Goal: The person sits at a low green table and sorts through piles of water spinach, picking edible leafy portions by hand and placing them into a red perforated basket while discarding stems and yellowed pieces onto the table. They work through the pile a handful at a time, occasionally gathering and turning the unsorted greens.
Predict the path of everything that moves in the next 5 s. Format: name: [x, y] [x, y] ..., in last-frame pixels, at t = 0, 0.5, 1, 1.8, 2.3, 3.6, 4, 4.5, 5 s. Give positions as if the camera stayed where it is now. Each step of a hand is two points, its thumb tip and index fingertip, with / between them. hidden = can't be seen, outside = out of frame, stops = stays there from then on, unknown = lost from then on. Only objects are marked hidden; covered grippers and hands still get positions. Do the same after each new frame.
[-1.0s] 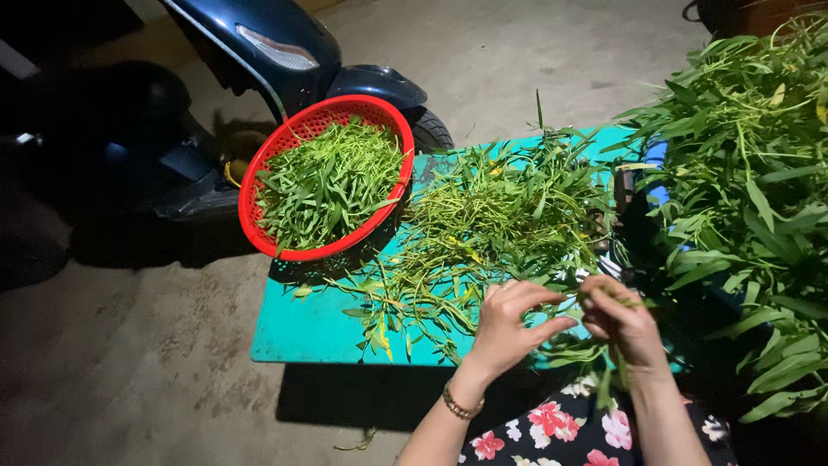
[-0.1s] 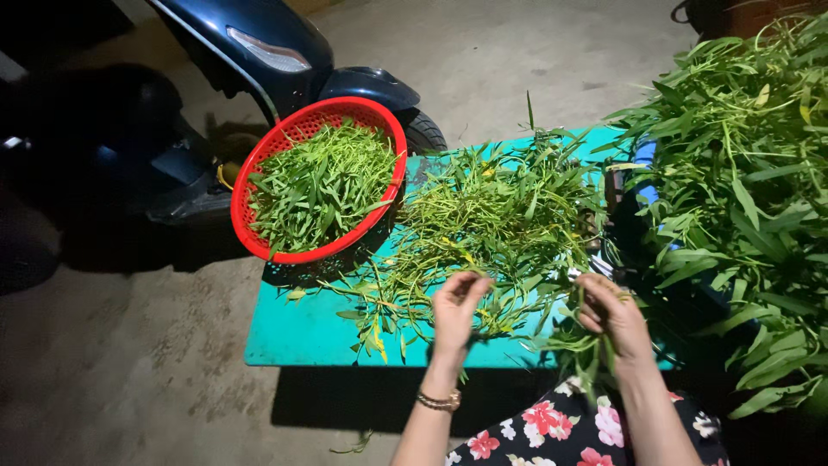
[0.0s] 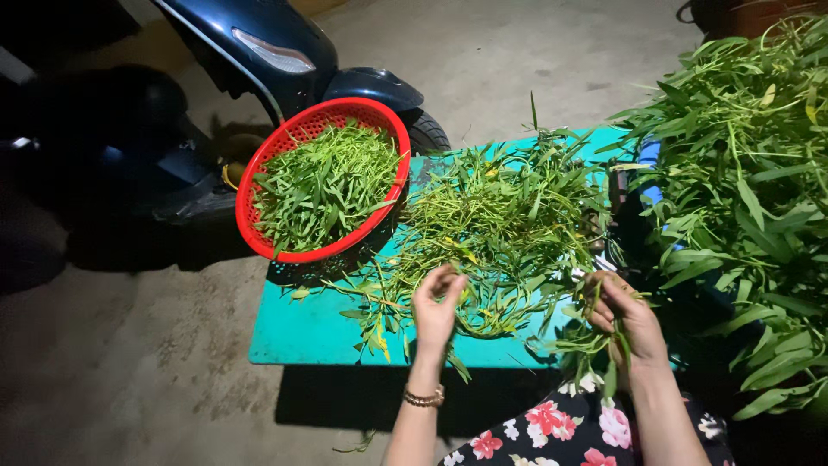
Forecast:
handful of leafy water spinach sprigs: [593, 343] [583, 346] [627, 333] [583, 344] [562, 320] [601, 328] [597, 327] [573, 336] [556, 352]
left hand: [463, 281]/[456, 266] [552, 312]/[548, 303] [455, 292]/[441, 265] [476, 315]/[475, 309] [468, 315]/[468, 307] [494, 332]/[485, 314] [479, 323]/[476, 308] [490, 311]/[485, 302] [519, 301]/[520, 296]
right hand: [607, 281]/[593, 279] [578, 292]/[566, 295] [655, 274]/[637, 277] [521, 321]/[515, 310] [516, 336]/[486, 305] [619, 266]/[608, 266] [618, 266]/[608, 265] [577, 276]/[567, 277] [538, 298]/[529, 295]

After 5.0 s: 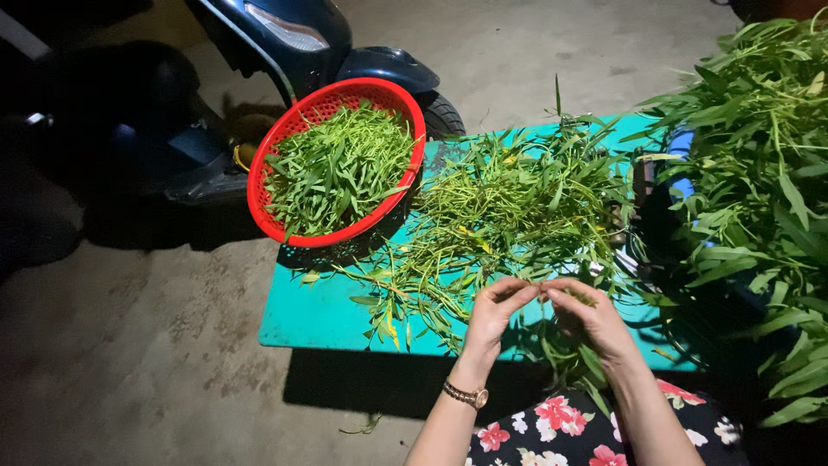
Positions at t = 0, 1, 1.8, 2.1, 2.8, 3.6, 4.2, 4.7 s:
handful of leafy water spinach sprigs: [569, 347] [580, 348] [581, 333] [581, 337] [579, 317] [591, 330] stops
left hand: [533, 293]/[534, 288] [503, 320]/[497, 312] [506, 312]/[504, 309] [506, 311]/[503, 309] [504, 312]/[499, 309] [502, 312]/[502, 305] [554, 297]/[561, 277] [566, 298]/[566, 289]
right hand: [553, 291]/[543, 287] [569, 284]/[566, 287] [538, 324]/[520, 297] [550, 288]/[549, 281] [529, 323]/[512, 303] [595, 271]/[589, 268] [600, 271]/[588, 274] [611, 268]/[597, 268]

